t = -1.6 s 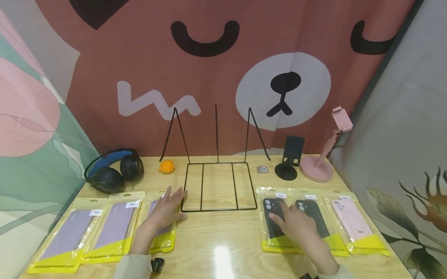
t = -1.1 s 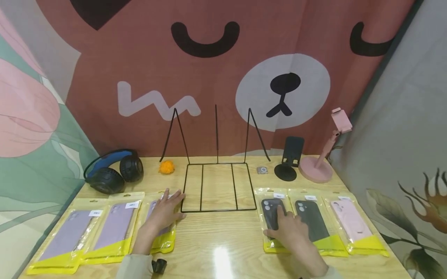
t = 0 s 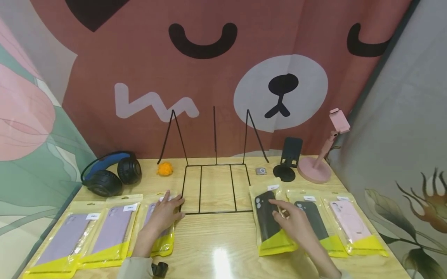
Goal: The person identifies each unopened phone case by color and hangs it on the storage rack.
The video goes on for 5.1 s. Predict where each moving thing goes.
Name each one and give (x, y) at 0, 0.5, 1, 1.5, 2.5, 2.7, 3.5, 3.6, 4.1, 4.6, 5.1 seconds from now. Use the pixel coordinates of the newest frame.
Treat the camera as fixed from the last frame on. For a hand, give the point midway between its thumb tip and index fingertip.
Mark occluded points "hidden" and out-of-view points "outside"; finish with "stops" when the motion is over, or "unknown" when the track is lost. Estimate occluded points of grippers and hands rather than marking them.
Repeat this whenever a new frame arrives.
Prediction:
black phone case in yellow packet: (270, 217) (247, 210) (225, 198) (218, 187) (216, 145) (215, 140) stops
right hand: (273, 207) (253, 208) (235, 197) (229, 187) (225, 144) (226, 143) (304, 193) (310, 200) (310, 219) (309, 216) (309, 212)

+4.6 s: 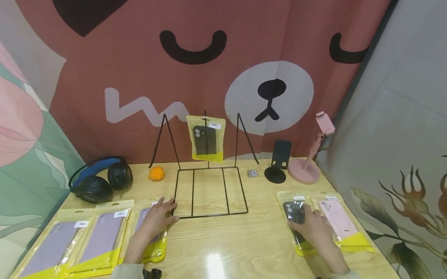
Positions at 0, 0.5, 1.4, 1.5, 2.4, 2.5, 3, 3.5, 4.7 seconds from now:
black phone case in yellow packet: (298, 222) (300, 220) (256, 212) (245, 209) (211, 188) (210, 187) (209, 190) (209, 187) (207, 150)
right hand: (299, 216) (299, 212) (262, 209) (253, 208) (221, 189) (220, 187) (220, 190) (218, 185) (240, 187)

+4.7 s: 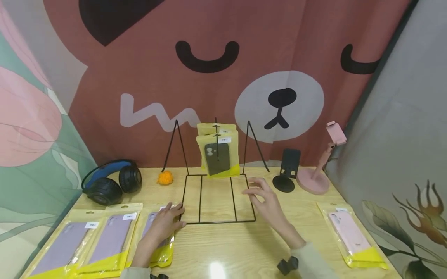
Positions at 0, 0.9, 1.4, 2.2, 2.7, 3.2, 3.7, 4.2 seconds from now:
pink phone case in yellow packet: (350, 233) (348, 232) (348, 234) (318, 220) (293, 215) (273, 207) (265, 192) (256, 168)
right hand: (248, 193) (351, 224) (349, 223) (326, 215) (307, 215) (286, 207) (276, 189) (266, 166)

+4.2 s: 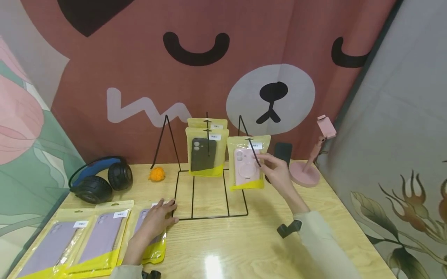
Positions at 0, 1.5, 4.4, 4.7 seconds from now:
pink phone case in yellow packet: (247, 164) (241, 154) stops
purple phone case in yellow packet: (50, 248) (50, 248) (46, 237) (74, 228)
left hand: (179, 213) (178, 213) (35, 227) unknown
right hand: (258, 161) (245, 205) stops

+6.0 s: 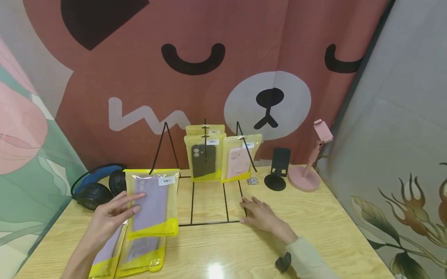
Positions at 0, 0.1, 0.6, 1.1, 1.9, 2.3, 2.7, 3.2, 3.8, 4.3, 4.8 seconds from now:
purple phone case in yellow packet: (152, 203) (153, 202) (149, 211) (155, 207) (156, 194) (162, 174) (165, 161) stops
purple phone case in yellow packet: (108, 250) (108, 250) (108, 250) (108, 250) (108, 250) (108, 250) (108, 250) (108, 250) (107, 243) (104, 242) (95, 242)
left hand: (143, 203) (143, 203) (136, 213) (142, 206) (144, 192) (151, 176) (156, 164) (138, 186) (112, 241) (109, 243) (102, 241)

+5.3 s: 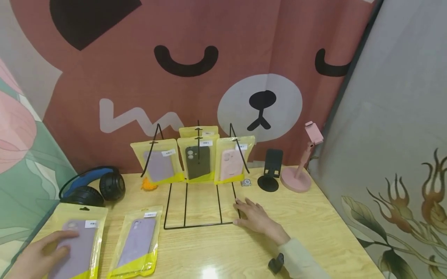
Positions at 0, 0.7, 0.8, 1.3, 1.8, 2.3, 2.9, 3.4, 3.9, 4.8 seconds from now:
purple phone case in yellow packet: (73, 245) (127, 219) (134, 220) (144, 210) (152, 188) (158, 169) stops
left hand: (77, 239) (119, 218) (126, 217) (137, 207) (146, 186) (149, 170) (140, 216) (145, 233) (140, 230) (135, 225)

